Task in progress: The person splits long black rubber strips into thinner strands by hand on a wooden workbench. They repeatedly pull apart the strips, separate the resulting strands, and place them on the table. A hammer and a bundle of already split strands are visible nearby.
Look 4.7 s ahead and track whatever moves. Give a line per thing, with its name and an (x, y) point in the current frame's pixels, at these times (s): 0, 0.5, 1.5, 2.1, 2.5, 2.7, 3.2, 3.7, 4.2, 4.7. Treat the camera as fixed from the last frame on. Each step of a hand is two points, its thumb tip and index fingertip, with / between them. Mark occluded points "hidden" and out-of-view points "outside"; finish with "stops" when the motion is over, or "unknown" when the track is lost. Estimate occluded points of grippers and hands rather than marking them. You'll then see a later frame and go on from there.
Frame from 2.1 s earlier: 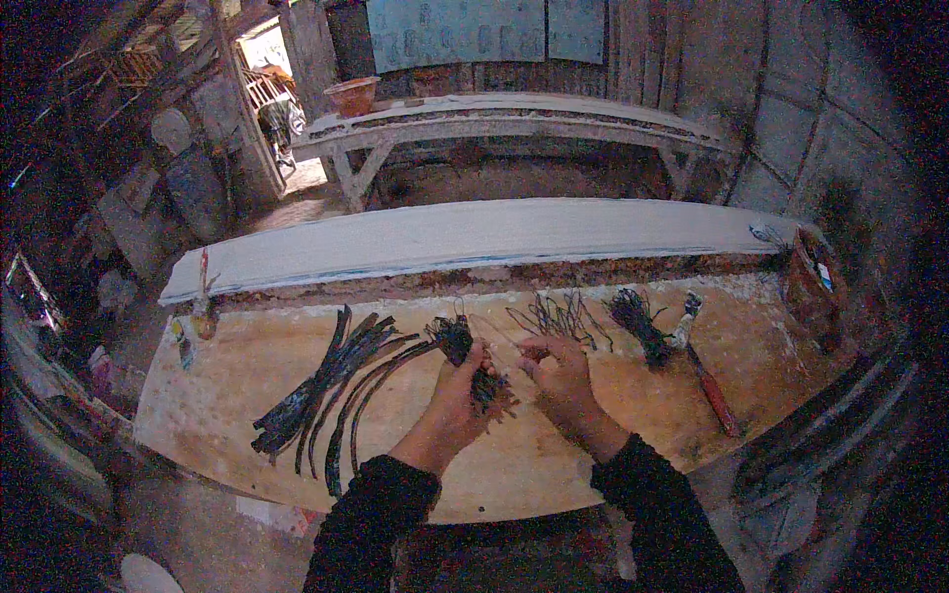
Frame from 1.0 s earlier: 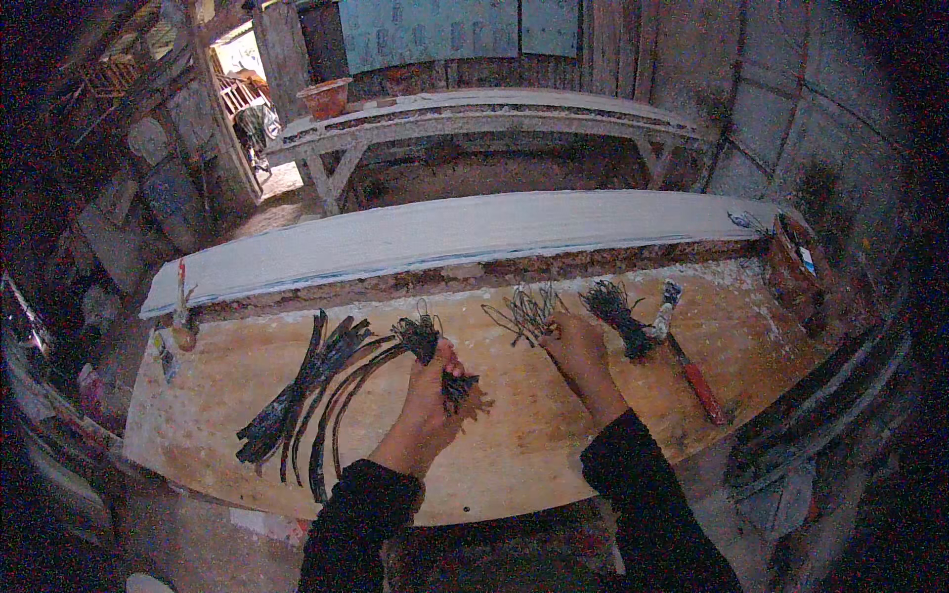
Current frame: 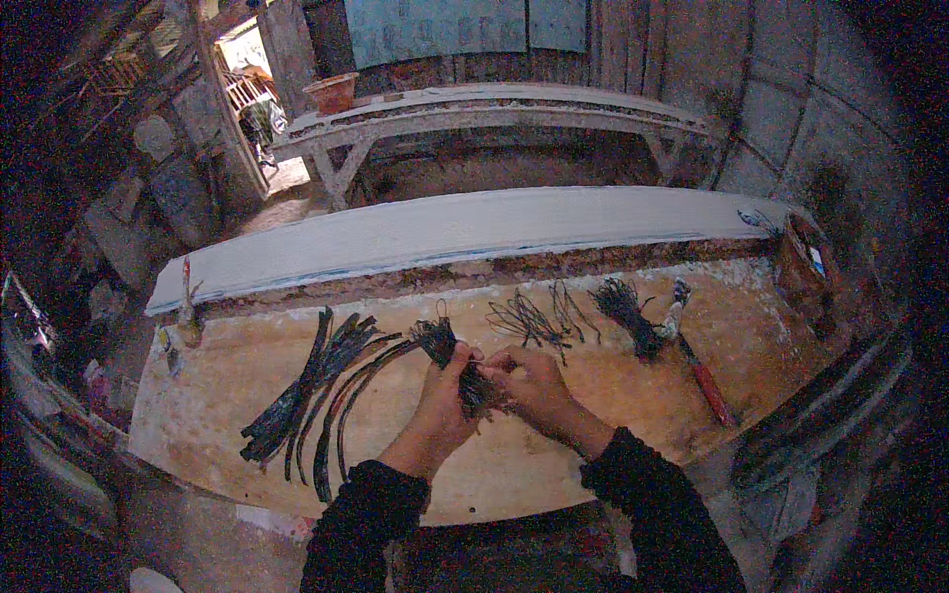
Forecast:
bundle of thin black rubber strands: (457, 366) (453, 364) (451, 362) (483, 373) (484, 373) (484, 373) (462, 365) (454, 364) (449, 363) (466, 366)
left hand: (466, 347)/(471, 357) (460, 343)/(463, 359) (456, 340)/(465, 354) (508, 374)/(507, 362) (514, 384)/(514, 367) (505, 377)/(507, 365) (478, 352)/(477, 368) (468, 351)/(466, 368) (470, 353)/(465, 346) (491, 366)/(488, 350)
right hand: (485, 378)/(486, 374) (519, 355)/(521, 340) (500, 368)/(499, 354) (501, 356)/(512, 349) (499, 360)/(508, 351) (498, 364)/(504, 356) (522, 349)/(530, 337) (527, 346)/(523, 333) (519, 352)/(518, 329) (492, 375)/(490, 366)

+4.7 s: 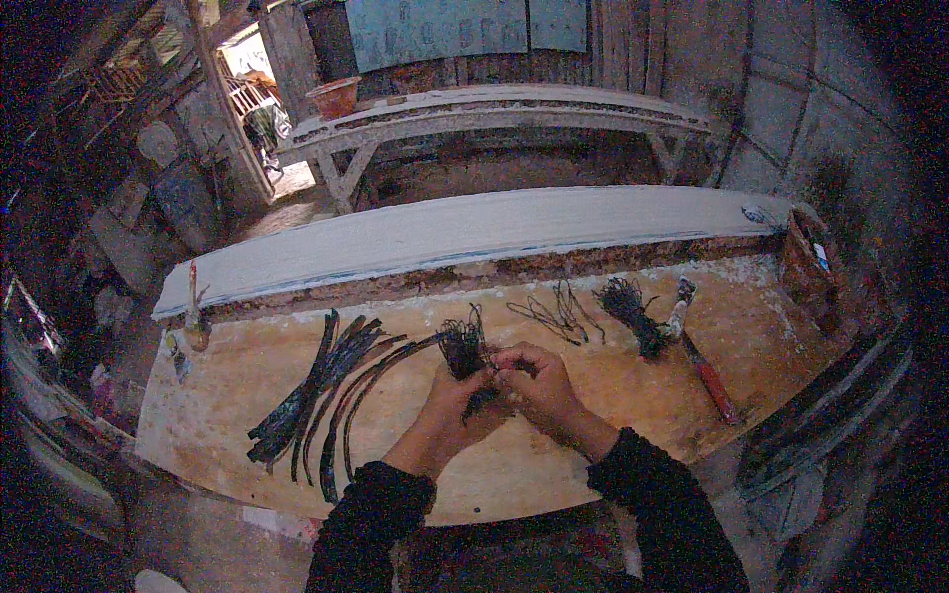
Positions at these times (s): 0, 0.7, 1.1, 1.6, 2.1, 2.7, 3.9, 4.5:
left hand: (495, 366)/(492, 350) (508, 372)/(501, 361) (485, 358)/(485, 372) (487, 360)/(490, 366) (490, 365)/(486, 354) (485, 366)/(481, 358) (478, 351)/(476, 354) (475, 350)/(475, 345)
right hand: (496, 375)/(494, 366) (515, 369)/(507, 358) (539, 353)/(538, 340) (497, 371)/(500, 369) (497, 377)/(502, 371) (488, 388)/(491, 388) (501, 366)/(508, 365) (521, 348)/(525, 338)

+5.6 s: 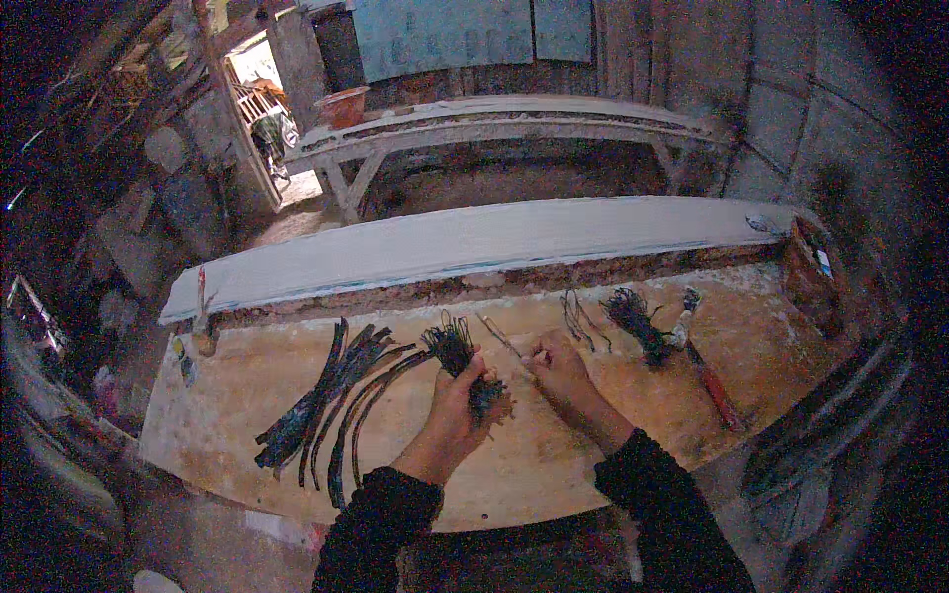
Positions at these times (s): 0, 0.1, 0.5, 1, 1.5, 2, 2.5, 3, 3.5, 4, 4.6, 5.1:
thin black rubber strand: (568, 311) (568, 311) (568, 311) (568, 311) (568, 311) (568, 311) (566, 313) (541, 320) (481, 359) hidden hidden hidden
thin black rubber strand: (578, 329) (578, 329) (578, 329) (578, 329) (578, 329) (578, 329) (578, 329) (578, 329) (578, 329) (578, 329) (558, 325) (487, 377)
left hand: (482, 360)/(482, 354) (482, 358)/(482, 358) (491, 367)/(486, 370) (486, 360)/(487, 368) (486, 359)/(487, 360) (500, 360)/(498, 367) (473, 353)/(472, 351) (474, 356)/(474, 355) (483, 360)/(478, 349) (479, 357)/(476, 352) (466, 351)/(469, 350) (488, 362)/(485, 357)
right hand: (525, 362)/(530, 360) (509, 375)/(515, 372) (496, 384)/(500, 387) (510, 367)/(515, 368) (544, 333)/(549, 333) (497, 385)/(499, 385) (564, 337)/(569, 326) (542, 344)/(540, 328) (494, 399)/(490, 379) (515, 372)/(517, 357) (550, 336)/(549, 325) (499, 391)/(494, 377)

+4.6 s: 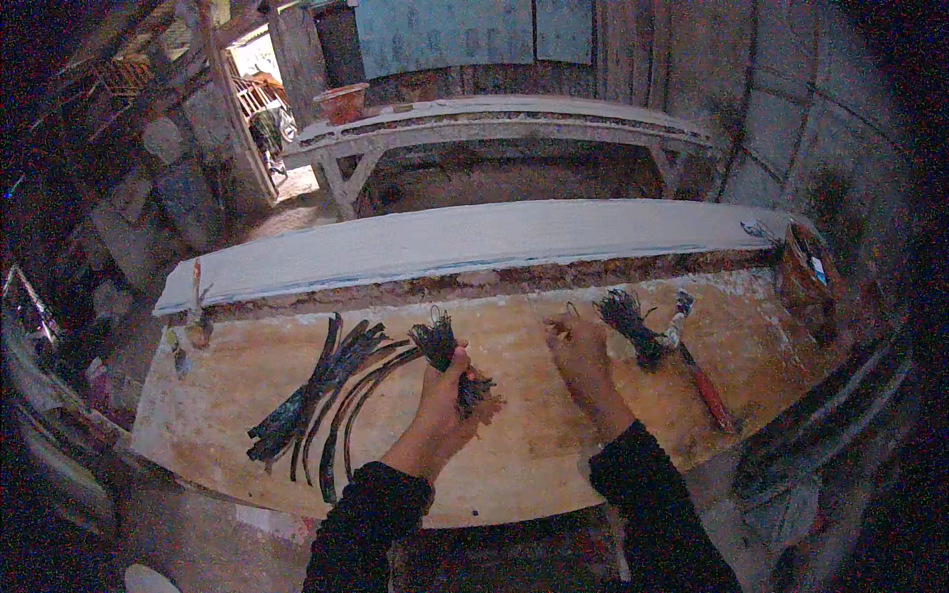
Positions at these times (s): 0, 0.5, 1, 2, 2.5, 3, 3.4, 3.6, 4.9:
bundle of thin black rubber strands: (451, 365) (466, 367) (450, 364) (473, 373) (477, 376) (471, 374) (472, 373) (470, 373) (487, 386)
thin black rubber strand: (555, 326) (484, 375) hidden hidden hidden hidden hidden hidden hidden
thin black rubber strand: (575, 314) (575, 314) (576, 318) (504, 373) (499, 370) (497, 370) hidden hidden hidden
left hand: (463, 350)/(466, 349) (485, 362)/(482, 357) (464, 352)/(462, 358) (490, 363)/(497, 366) (497, 372)/(501, 369) (491, 370)/(498, 366) (488, 364)/(492, 372) (488, 364)/(492, 372) (508, 389)/(496, 359)
right hand: (547, 337)/(546, 326) (495, 391)/(490, 377) (552, 337)/(552, 324) (503, 384)/(495, 372) (505, 384)/(502, 374) (504, 378)/(504, 373) (502, 380)/(504, 375) (502, 380)/(499, 374) (490, 404)/(481, 386)

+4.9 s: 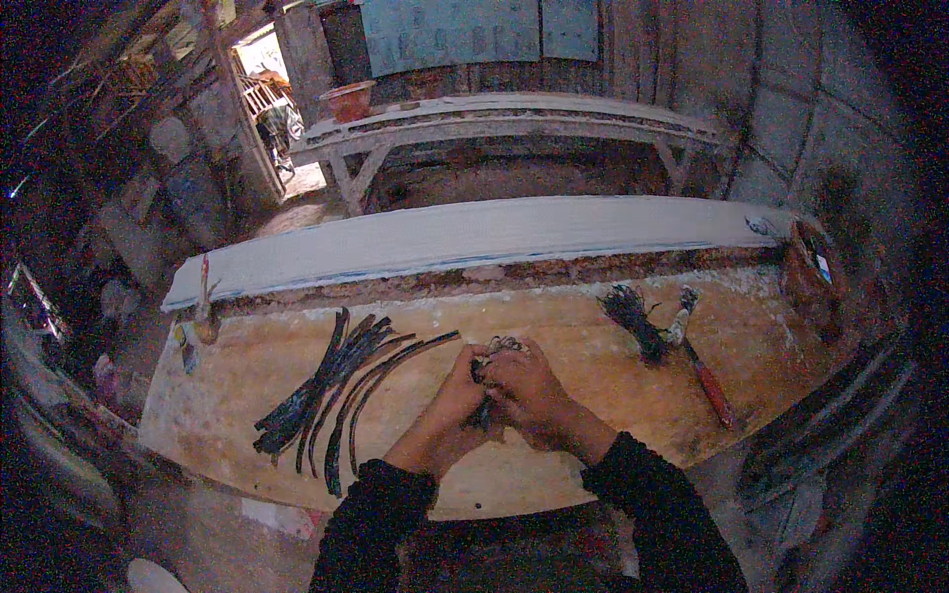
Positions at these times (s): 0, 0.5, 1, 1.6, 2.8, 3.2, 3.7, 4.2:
left hand: (509, 384)/(497, 354) (500, 378)/(501, 355) (497, 366)/(491, 333) (500, 367)/(473, 323) (495, 372)/(495, 342) (497, 369)/(496, 346) (492, 371)/(492, 354) (492, 365)/(488, 354)
right hand: (491, 398)/(482, 381) (495, 386)/(485, 370) (500, 372)/(509, 372) (506, 371)/(512, 374) (504, 378)/(508, 373) (498, 378)/(509, 372) (500, 375)/(508, 381) (500, 374)/(502, 374)

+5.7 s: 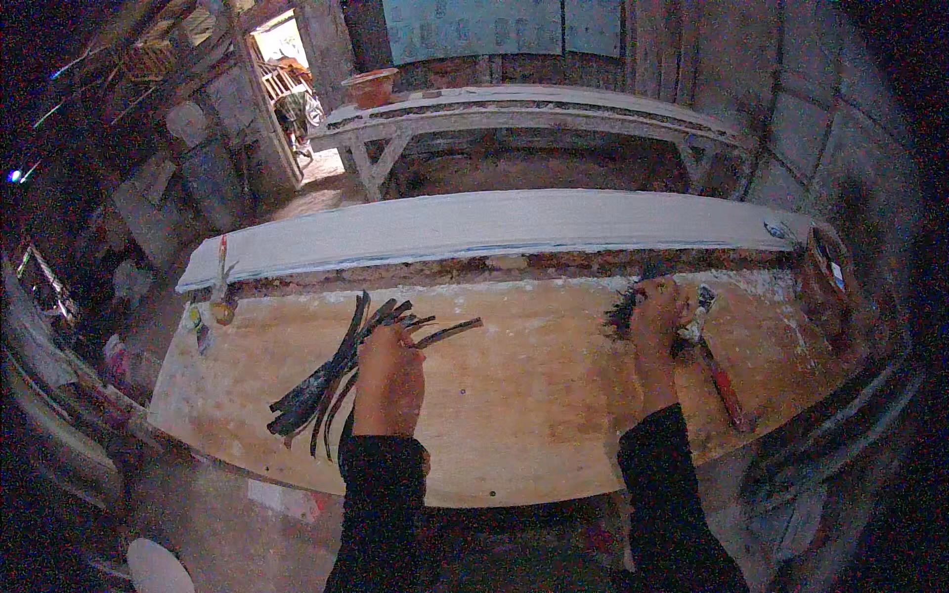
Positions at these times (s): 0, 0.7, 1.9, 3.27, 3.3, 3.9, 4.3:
long black rubber strip: (396, 353) (395, 312) (500, 339) stops
left hand: (412, 348)/(411, 341) (398, 308)/(397, 314) (491, 336)/(494, 339) (487, 336)/(492, 340) stops
right hand: (644, 300)/(642, 287) (577, 314)/(585, 289) (502, 339)/(498, 350) (500, 346)/(500, 352) stops

